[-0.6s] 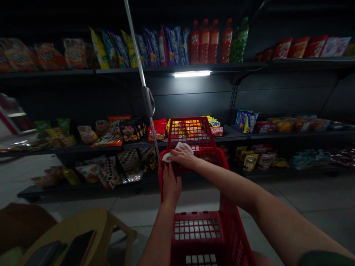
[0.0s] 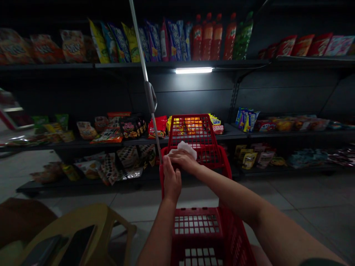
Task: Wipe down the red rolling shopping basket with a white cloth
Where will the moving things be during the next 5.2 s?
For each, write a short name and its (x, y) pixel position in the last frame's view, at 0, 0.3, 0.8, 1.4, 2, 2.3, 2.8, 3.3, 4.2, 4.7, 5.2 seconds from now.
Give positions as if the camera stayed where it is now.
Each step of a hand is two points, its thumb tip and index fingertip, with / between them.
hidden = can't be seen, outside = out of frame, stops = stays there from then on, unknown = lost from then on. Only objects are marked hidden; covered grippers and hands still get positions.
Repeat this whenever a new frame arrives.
white cloth: (184, 151) (209, 159) (199, 159) (182, 167) (205, 154) (184, 157) (193, 148) (205, 142) (206, 132) (180, 132) (206, 143)
left hand: (176, 170)/(167, 157) (176, 170)/(169, 159) (174, 169)/(168, 159) (170, 169)/(162, 160) (174, 169)/(170, 161) (174, 169)/(168, 161) (177, 169)/(171, 161) (176, 170)/(171, 163) stops
right hand: (173, 165)/(167, 163) (206, 166)/(199, 165) (190, 171)/(185, 170) (171, 174)/(167, 170) (206, 157)/(200, 155) (179, 163)/(171, 159) (187, 153)/(182, 144) (210, 140)/(205, 136) (211, 132)/(206, 127) (176, 134)/(172, 134) (209, 152)/(203, 148)

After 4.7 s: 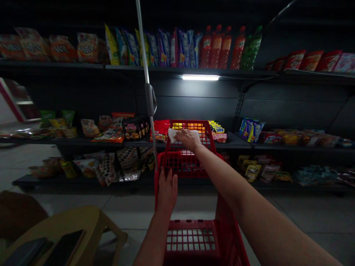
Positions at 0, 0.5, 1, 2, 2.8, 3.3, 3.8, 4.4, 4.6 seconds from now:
white cloth: (183, 137) (209, 151) (204, 132) (191, 136) (178, 146) (206, 155) (215, 168) (240, 205) (209, 218)
red rolling shopping basket: (192, 204) (193, 208) (193, 208) (187, 207) (186, 207) (187, 209) (192, 216) outside outside
left hand: (176, 176)/(172, 168) (176, 177)/(174, 170) (176, 177)/(173, 170) (169, 177)/(165, 171) (166, 178)/(164, 170) (164, 178)/(164, 175) (158, 187)/(150, 176) outside/(150, 248) outside
right hand: (179, 139)/(175, 138) (212, 160)/(206, 156) (207, 135)/(201, 130) (183, 137)/(176, 131) (170, 150)/(162, 146) (208, 152)/(208, 143) (216, 160)/(212, 151) (247, 200)/(235, 189) (217, 224)/(205, 205)

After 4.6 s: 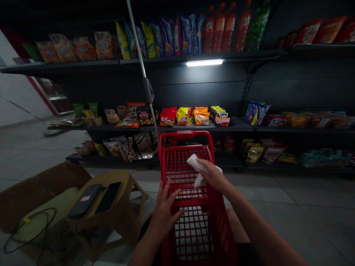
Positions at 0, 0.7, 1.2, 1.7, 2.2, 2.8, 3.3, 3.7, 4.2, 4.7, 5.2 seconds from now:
white cloth: (200, 168) (198, 179) (191, 176) (198, 150) (186, 150) (183, 160) (172, 171) (169, 158) (173, 168) (180, 166) (207, 173)
red rolling shopping basket: (192, 199) (191, 196) (190, 198) (189, 195) (186, 194) (188, 195) stops
left hand: (179, 207)/(179, 190) (176, 205)/(184, 200) (181, 203)/(184, 203) stops
right hand: (204, 172)/(197, 161) (192, 185)/(183, 180) (185, 178)/(177, 174) (197, 150)/(194, 149) (177, 156)/(172, 154) (183, 149)/(178, 147) (170, 177)/(164, 176) (167, 156)/(163, 153) (174, 171)/(170, 168) (178, 174)/(173, 172) (206, 170)/(200, 165)

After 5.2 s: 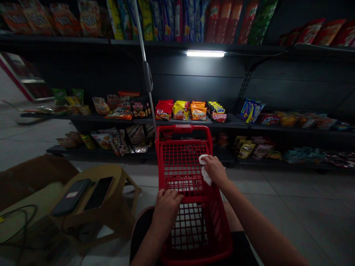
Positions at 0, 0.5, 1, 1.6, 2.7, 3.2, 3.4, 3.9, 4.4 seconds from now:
white cloth: (206, 168) (195, 173) (173, 182) (180, 192) (204, 156) (206, 195) (211, 174) (207, 183) (206, 146)
right hand: (205, 165)/(199, 160) (196, 176)/(190, 173) (178, 188)/(170, 188) (177, 191)/(165, 189) (204, 154)/(199, 152) (210, 195)/(205, 193) (211, 170)/(207, 168) (209, 184)/(206, 181) (208, 145)/(206, 142)

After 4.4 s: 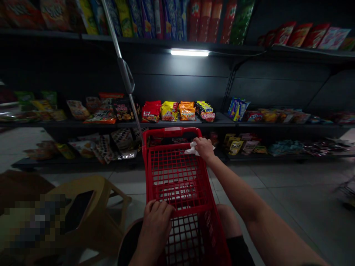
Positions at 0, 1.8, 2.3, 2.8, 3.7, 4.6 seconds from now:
white cloth: (194, 149) (164, 130) (207, 142) (197, 148) (174, 160) (185, 156)
right hand: (196, 147)/(194, 144) (165, 134)/(161, 132) (210, 142)/(207, 139) unknown

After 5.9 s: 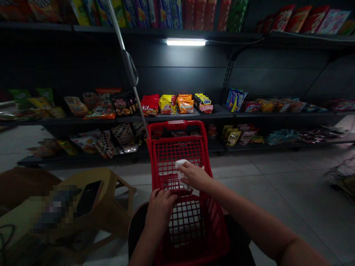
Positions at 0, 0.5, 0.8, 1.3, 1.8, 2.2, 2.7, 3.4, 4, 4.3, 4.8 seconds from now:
white cloth: (185, 174) (196, 181) (203, 186) (208, 193) (177, 171) (167, 182) (167, 181) (202, 144) (187, 159) (174, 154) (191, 145)

